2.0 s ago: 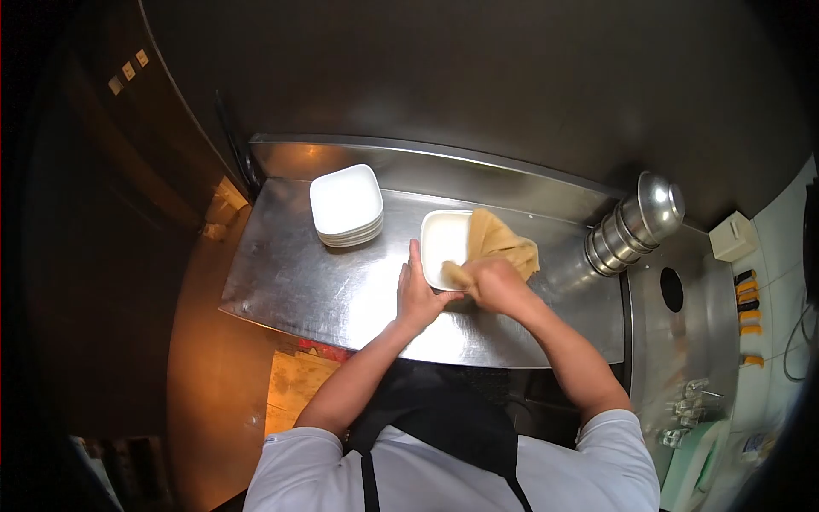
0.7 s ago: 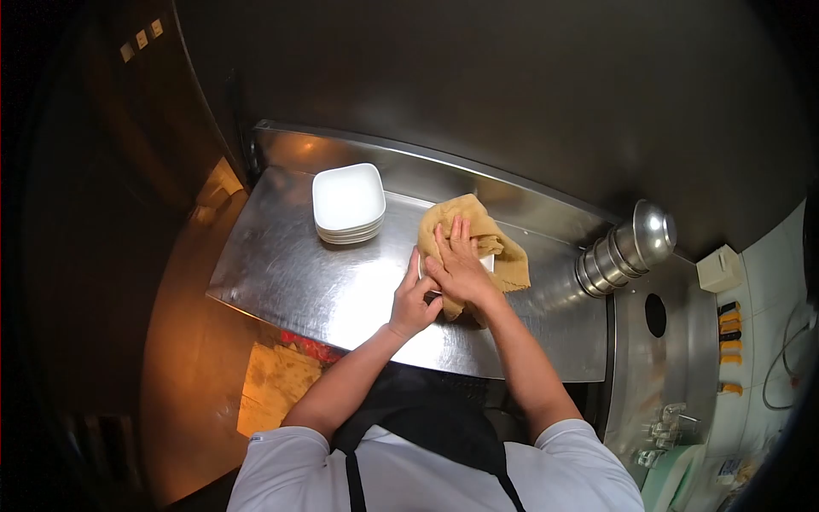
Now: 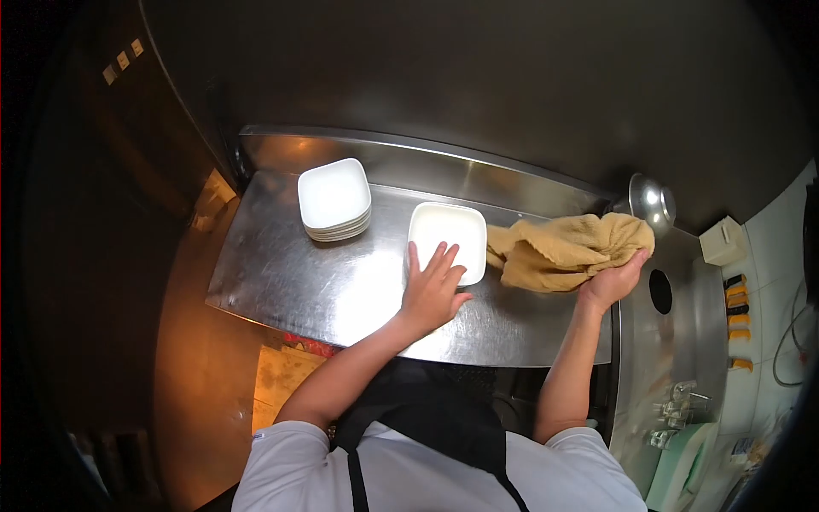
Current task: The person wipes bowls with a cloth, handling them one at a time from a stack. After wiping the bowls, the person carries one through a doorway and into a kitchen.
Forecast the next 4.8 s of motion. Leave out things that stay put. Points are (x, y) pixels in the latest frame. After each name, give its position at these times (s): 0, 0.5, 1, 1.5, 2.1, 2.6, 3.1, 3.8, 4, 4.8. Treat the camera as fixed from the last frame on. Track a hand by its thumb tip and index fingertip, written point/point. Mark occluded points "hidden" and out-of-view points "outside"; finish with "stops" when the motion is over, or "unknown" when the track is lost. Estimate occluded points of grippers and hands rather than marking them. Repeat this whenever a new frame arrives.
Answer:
tan cloth: (566, 251) (526, 277) (493, 251) (482, 240) (507, 308) (497, 249) (491, 312) (481, 241) (487, 241) (481, 286)
white square bowl: (448, 243) (480, 243) (457, 228) (467, 226) (472, 265) (451, 209) (440, 207) (442, 249) (431, 244) (447, 249)
left hand: (468, 299)/(463, 270) (476, 284)/(478, 263) (453, 284)/(456, 280) (453, 283)/(457, 277) (404, 320)/(436, 258) (426, 251)/(423, 220) (385, 253)/(410, 209) (427, 287)/(422, 213) (410, 287)/(406, 209) (421, 251)/(432, 230)
right hand: (645, 247)/(627, 228) (540, 278)/(525, 266) (456, 277)/(464, 245) (434, 299)/(431, 267) (526, 213)/(502, 206) (432, 287)/(448, 255) (488, 249)/(491, 217) (424, 273)/(433, 219) (417, 256)/(440, 205) (488, 221)/(493, 216)

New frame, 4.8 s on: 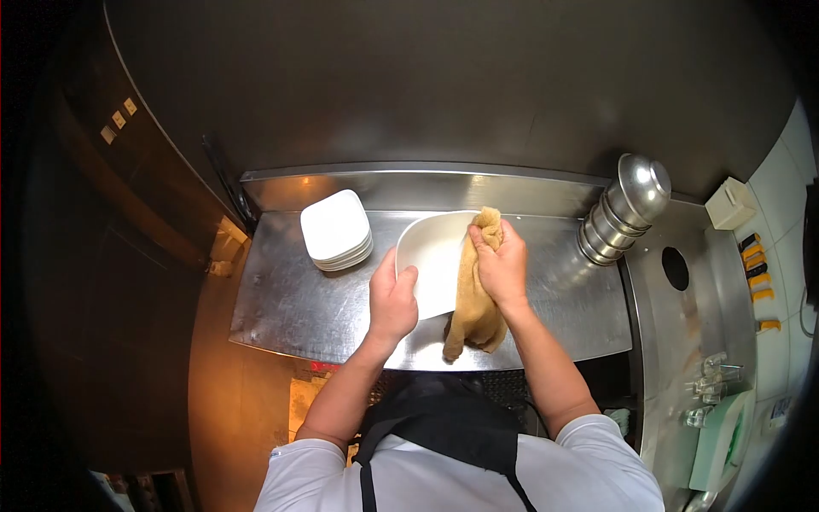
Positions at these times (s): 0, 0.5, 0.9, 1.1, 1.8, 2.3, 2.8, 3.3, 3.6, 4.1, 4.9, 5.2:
tan cloth: (476, 292) (471, 301) (472, 246) (473, 258) (534, 286) (535, 284) (487, 236) (465, 251) (452, 240) (462, 273) (462, 252) (459, 236)
white square bowl: (439, 262) (407, 241) (420, 255) (414, 256) (326, 219) (330, 222) stops
left hand: (412, 267)/(420, 246) (377, 263)/(380, 243) (396, 255)/(406, 244) (378, 256)/(388, 247) (297, 216)/(297, 224) (303, 226)/(295, 214) (432, 294)/(424, 272) (441, 297)/(439, 294) (447, 299)/(442, 295) (444, 298)/(434, 284) (446, 299)/(408, 259) (451, 307)/(436, 289)
right hand: (473, 229)/(479, 224) (484, 248)/(487, 251) (425, 280)/(424, 247) (423, 295)/(430, 286) (598, 271)/(582, 266) (601, 268)/(584, 259) (497, 225)/(496, 210) (449, 288)/(449, 274) (442, 275)/(426, 256) (452, 243)/(458, 256) (448, 286)/(461, 281) (444, 271)/(435, 246)

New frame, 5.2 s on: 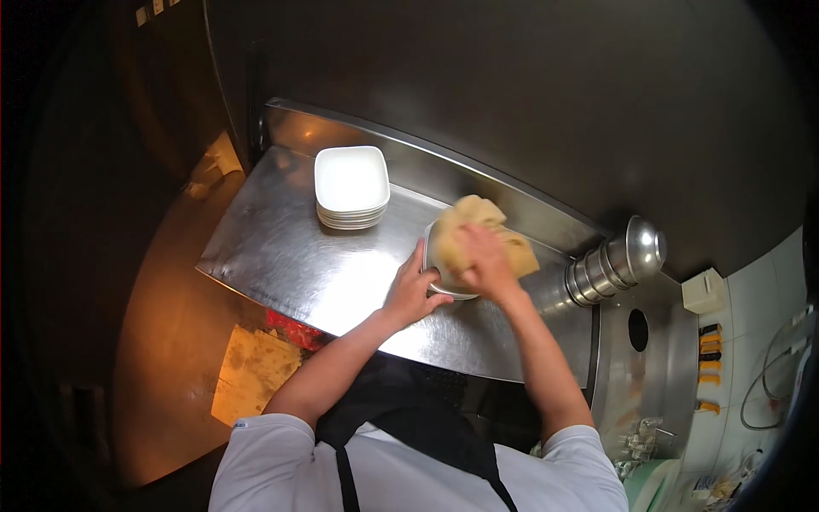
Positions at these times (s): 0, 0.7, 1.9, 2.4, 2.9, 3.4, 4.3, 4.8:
tan cloth: (484, 236) (479, 267) (510, 272) (479, 283) (536, 257) (464, 242) (472, 226) (462, 263)
white square bowl: (458, 259) (458, 259) (449, 282) (445, 281) (469, 281) stops
left hand: (448, 301)/(439, 279) (446, 293)/(432, 283) (425, 272)/(424, 244) (423, 262)/(425, 239) (477, 285)/(439, 220) (440, 218)/(451, 203) (449, 257)/(448, 228) (444, 328)/(418, 256)
right hand: (457, 264)/(457, 237) (458, 264)/(459, 278) (486, 273)/(494, 263) (430, 319)/(431, 311) (577, 236)/(556, 219) (512, 274)/(550, 245) (504, 295)/(499, 255) (477, 278)/(477, 244)

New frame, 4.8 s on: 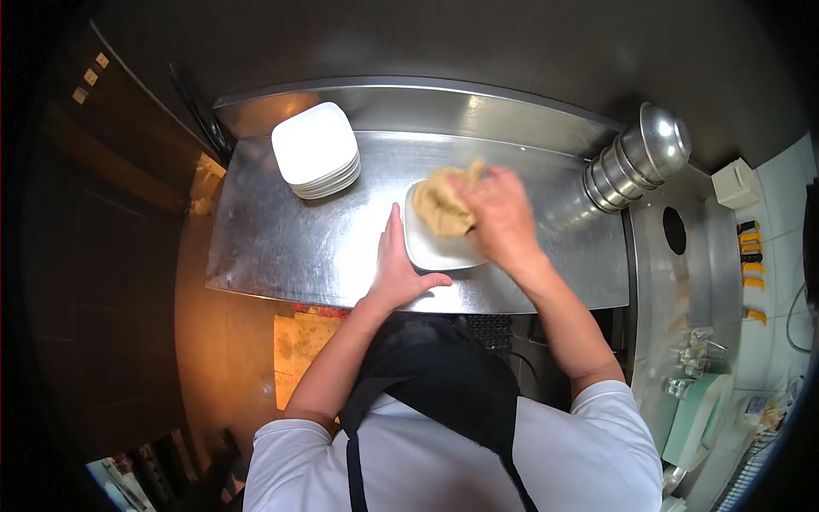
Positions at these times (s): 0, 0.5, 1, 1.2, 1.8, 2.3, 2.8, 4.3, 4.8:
tan cloth: (447, 200) (446, 201) (445, 215) (515, 184) (540, 214) (547, 218) (558, 225) (476, 210) (513, 147)
white square bowl: (447, 227) (447, 227) (447, 227) (447, 227) (447, 227) (447, 227) (461, 223) (471, 175) (498, 218)
left hand: (450, 276)/(398, 204) (455, 271)/(403, 206) (448, 266)/(395, 207) (469, 270)/(459, 230) (459, 269)/(452, 260) (468, 264)/(469, 242) (470, 266)/(470, 259) (443, 231)/(450, 215) (442, 271)/(454, 244)
right hand: (471, 212)/(456, 173) (451, 224)/(451, 179) (458, 230)/(454, 197) (530, 202)/(532, 173) (550, 223)/(556, 203) (556, 226)/(562, 209) (565, 233)/(572, 215) (457, 258)/(493, 211) (491, 195)/(531, 132)

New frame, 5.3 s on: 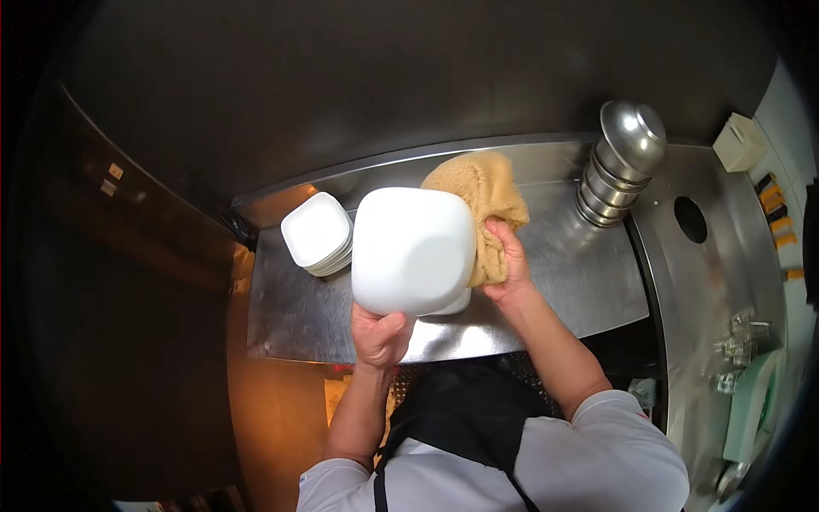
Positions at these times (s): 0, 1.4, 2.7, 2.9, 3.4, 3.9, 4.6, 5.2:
tan cloth: (484, 205) (526, 219) (417, 273) (410, 286) (407, 293) (413, 287) (525, 219) (423, 272)
white square bowl: (412, 251) (310, 225) stops
white square bowl: (454, 303) (454, 303) (454, 303) (454, 303) (454, 303) (454, 303) (440, 265) hidden
left hand: (392, 316)/(389, 268) (327, 254)/(327, 239) (461, 312)/(392, 281) (457, 313)/(392, 281) (455, 312)/(412, 282) (449, 305)/(397, 278) (449, 307)/(452, 287) (453, 304)/(451, 296)
right hand: (488, 217)/(466, 209) (509, 238)/(527, 216) (433, 294)/(427, 277) (425, 297)/(404, 281) (425, 309)/(404, 287) (428, 301)/(415, 281) (521, 238)/(519, 216) (439, 298)/(437, 259)

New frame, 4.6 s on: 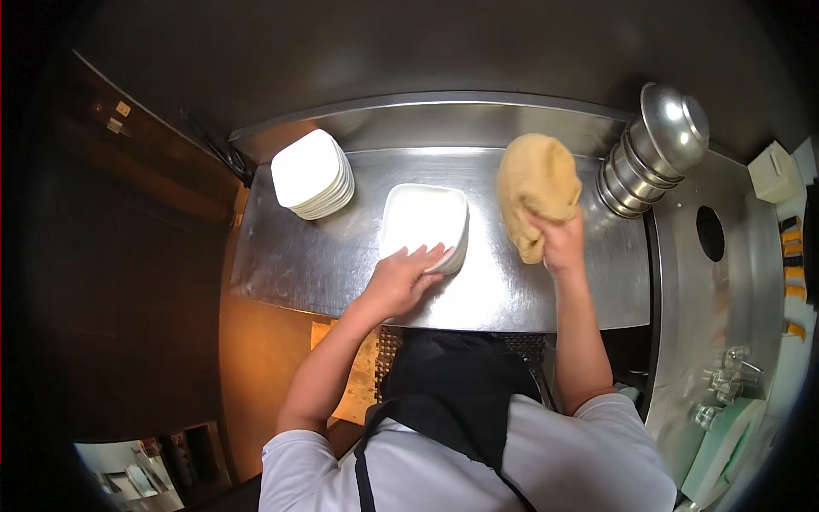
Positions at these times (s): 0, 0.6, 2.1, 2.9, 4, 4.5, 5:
tan cloth: (537, 189) (400, 234) (467, 148) (391, 187) (498, 256) (419, 196) (396, 230)
white square bowl: (424, 228) hidden (372, 220) (345, 231) (299, 162) (302, 168) (302, 168)
left hand: (435, 274)/(443, 251) (436, 274)/(435, 264) (334, 289)/(353, 224) (377, 281)/(365, 238) (307, 197)/(312, 180) (385, 266)/(346, 210) (418, 272)/(377, 221)
right hand: (528, 211)/(530, 185) (416, 268)/(418, 222) (459, 175)/(447, 153) (387, 253)/(407, 171) (489, 274)/(502, 247) (430, 234)/(419, 193) (404, 252)/(393, 219)

